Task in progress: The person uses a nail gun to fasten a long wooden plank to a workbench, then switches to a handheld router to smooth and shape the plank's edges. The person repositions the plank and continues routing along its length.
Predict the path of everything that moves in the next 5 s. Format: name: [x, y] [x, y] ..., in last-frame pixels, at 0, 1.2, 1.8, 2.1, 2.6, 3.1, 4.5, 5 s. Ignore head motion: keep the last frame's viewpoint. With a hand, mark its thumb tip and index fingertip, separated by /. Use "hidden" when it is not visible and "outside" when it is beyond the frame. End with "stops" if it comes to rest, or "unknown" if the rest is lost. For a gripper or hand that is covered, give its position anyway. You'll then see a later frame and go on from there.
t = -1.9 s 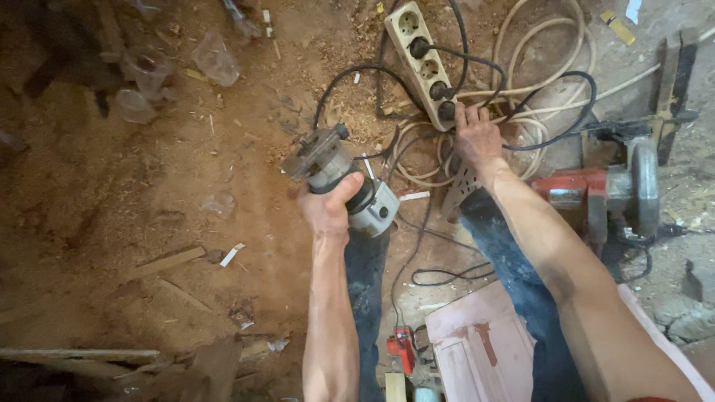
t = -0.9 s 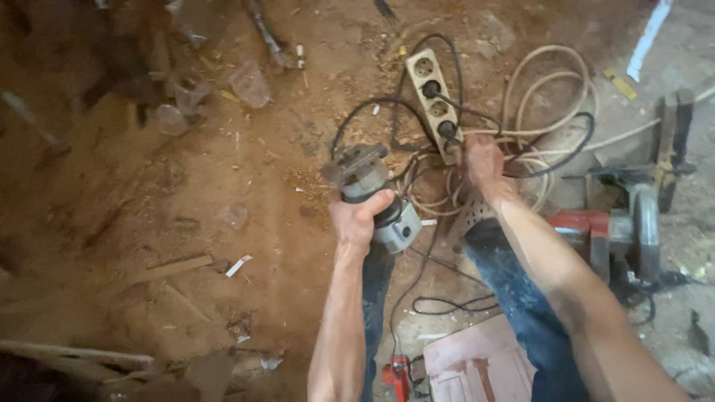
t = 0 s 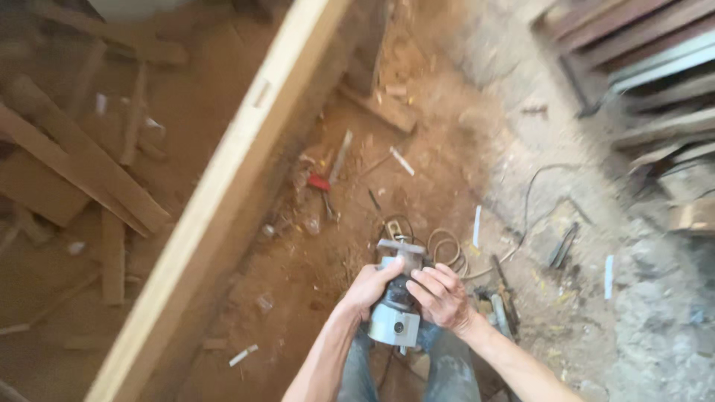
silver handheld trim router: [398, 294] outside outside outside outside outside outside outside
long pale wooden plank: [218, 184] [218, 184] [218, 184] [265, 132] [302, 111] [323, 69] [288, 81] [263, 189]
left hand: [401, 259]/[410, 273] [390, 59]/[414, 75] [348, 58]/[307, 52] [318, 75]/[259, 84] [334, 36]/[303, 73] [347, 71]/[329, 105] [325, 100]/[252, 64] [321, 208]/[246, 212]
right hand: [419, 291]/[409, 283] outside outside outside outside outside outside outside

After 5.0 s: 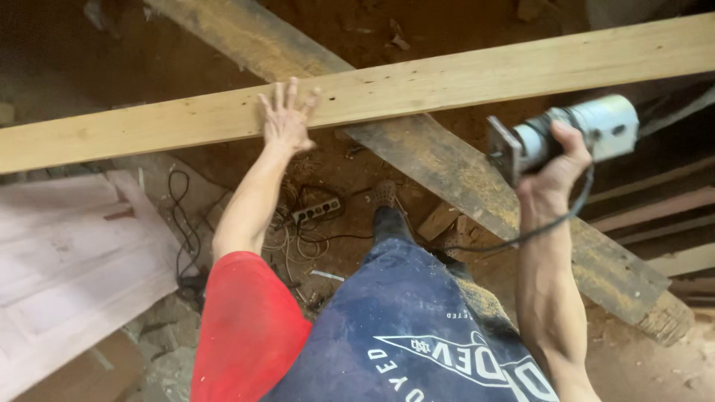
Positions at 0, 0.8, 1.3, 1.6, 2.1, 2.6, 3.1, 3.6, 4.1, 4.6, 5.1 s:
silver handheld trim router: [564, 134] [404, 114] [397, 128] [422, 154] [601, 244] [683, 293] outside outside outside outside outside
long pale wooden plank: [341, 98] [271, 124] [276, 111] [282, 138] [329, 187] [348, 219] [372, 277] [432, 237] [456, 234] [436, 221] [444, 164]
left hand: [315, 148]/[313, 86] [259, 144]/[252, 122] [267, 236]/[216, 213] [306, 272]/[261, 255] [405, 326]/[357, 316] [413, 323]/[362, 322] [440, 387]/[412, 376] [534, 330]/[497, 329] [556, 309]/[513, 314] [542, 300]/[499, 307] [581, 266]/[551, 276]
right hand: [555, 127]/[557, 115] [385, 115]/[390, 108] [378, 136]/[382, 126] [404, 167]/[408, 142] [571, 259]/[575, 223] [653, 313]/[664, 269] outside outside outside outside outside

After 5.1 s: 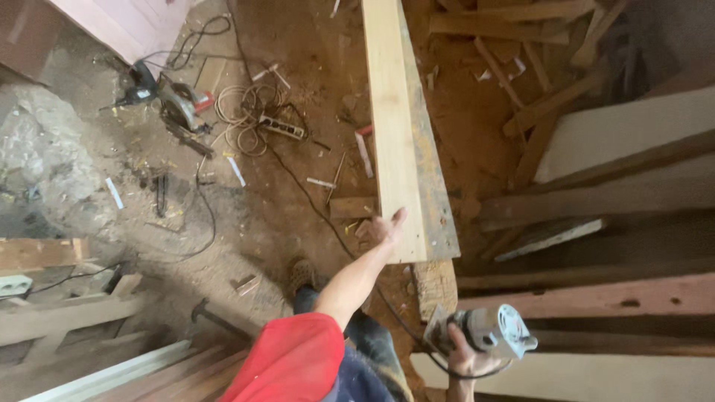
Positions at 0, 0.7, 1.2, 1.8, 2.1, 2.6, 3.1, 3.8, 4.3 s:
silver handheld trim router: [483, 333] [461, 305] [498, 358] [487, 337] [485, 258] [448, 119] outside outside outside
long pale wooden plank: [389, 106] [338, 107] [391, 158] [423, 176] [365, 54] stops
left hand: [411, 207]/[387, 220] [345, 256]/[326, 270] [414, 239]/[401, 239] [420, 238]/[397, 235] [400, 208]/[390, 197] [458, 95]/[453, 88] outside outside outside
right hand: [452, 326]/[512, 319] [432, 305]/[451, 293] [469, 352]/[531, 352] [452, 327]/[484, 314] [449, 258]/[482, 240] [417, 131]/[429, 114] [368, 7]/outside outside outside

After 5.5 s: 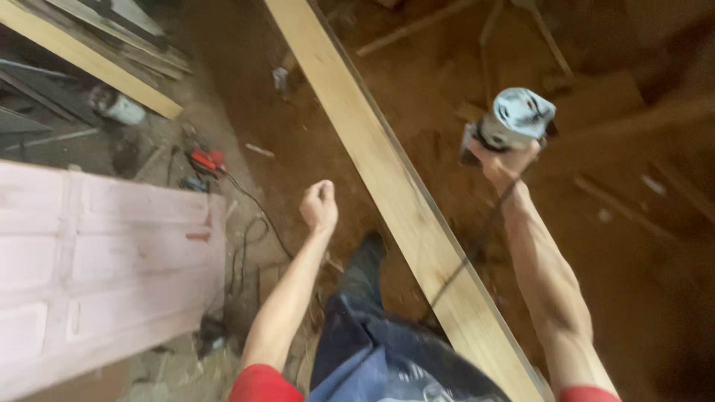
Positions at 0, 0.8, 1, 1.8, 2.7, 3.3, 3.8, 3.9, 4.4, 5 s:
silver handheld trim router: [509, 123] outside outside outside outside outside outside outside outside [346, 11]
left hand: [327, 182]/[326, 181] [310, 46]/[296, 52] [310, 49]/[297, 55] [311, 51]/[297, 53] [311, 51]/[298, 56] [309, 45]/[298, 52] [311, 35]/[296, 51] [312, 31]/[294, 49] [320, 36]/[292, 47] [329, 51]/[299, 60]
right hand: [472, 139]/[495, 120] outside outside outside outside [302, 1]/outside [312, 12]/outside [312, 14]/outside [325, 26]/[327, 8] [332, 42]/[335, 20]

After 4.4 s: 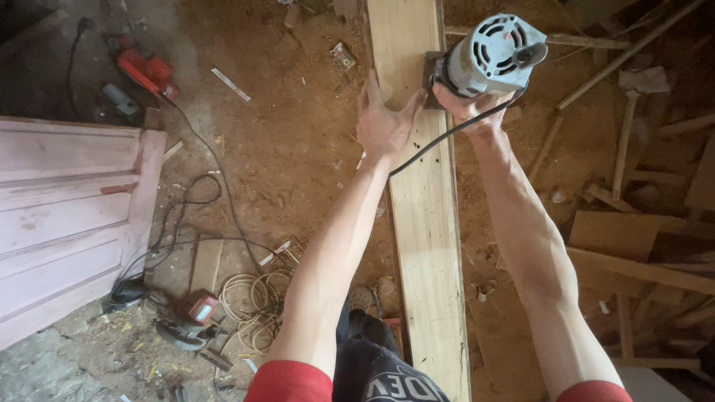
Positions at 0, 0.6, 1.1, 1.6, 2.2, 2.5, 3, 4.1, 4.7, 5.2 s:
silver handheld trim router: [489, 59] [491, 99] [493, 148] [492, 186] [497, 254] [499, 294] [496, 340] [500, 399] outside outside
left hand: [424, 94]/[367, 69] [428, 127]/[370, 99] [431, 168]/[376, 138] [433, 203]/[379, 168] [440, 258]/[386, 223] [443, 288]/[390, 252] [443, 327]/[396, 291] outside/[407, 368] outside/[409, 401] outside
right hand: [441, 87]/[460, 63] [442, 124]/[465, 96] [445, 169]/[464, 149] [445, 203]/[466, 184] [451, 262]/[470, 257] [455, 306]/[476, 290] [455, 341]/[474, 346] [458, 401]/[479, 396] outside outside

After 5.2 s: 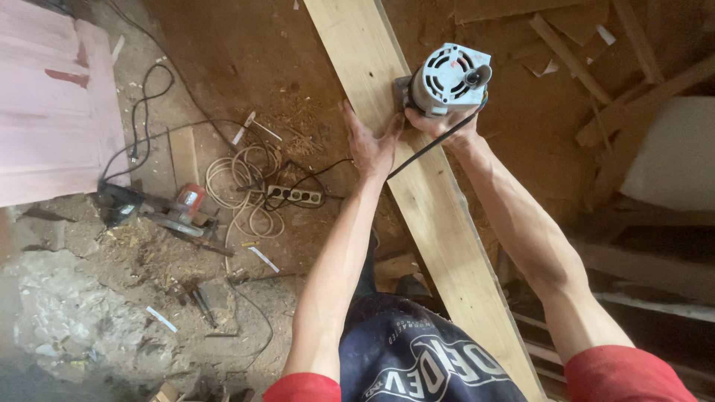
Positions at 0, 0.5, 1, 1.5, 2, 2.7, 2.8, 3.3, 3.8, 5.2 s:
silver handheld trim router: [447, 80] [469, 133] [485, 175] [491, 201] [499, 233] [513, 278] [518, 287] [530, 315] [544, 342] outside
left hand: [402, 117]/[341, 100] [423, 160]/[359, 140] [439, 197]/[377, 173] [445, 221]/[386, 195] [459, 253]/[398, 223] [475, 296]/[415, 265] [482, 305]/[419, 273] [496, 334]/[433, 298] [512, 365]/[447, 326] outside/[484, 398]
right hand: [409, 114]/[426, 80] [432, 162]/[449, 130] [447, 202]/[465, 171] [454, 224]/[471, 198] [462, 251]/[477, 228] [483, 303]/[493, 280] [486, 306]/[492, 292] [496, 329]/[499, 313] [508, 356]/[518, 341] outside

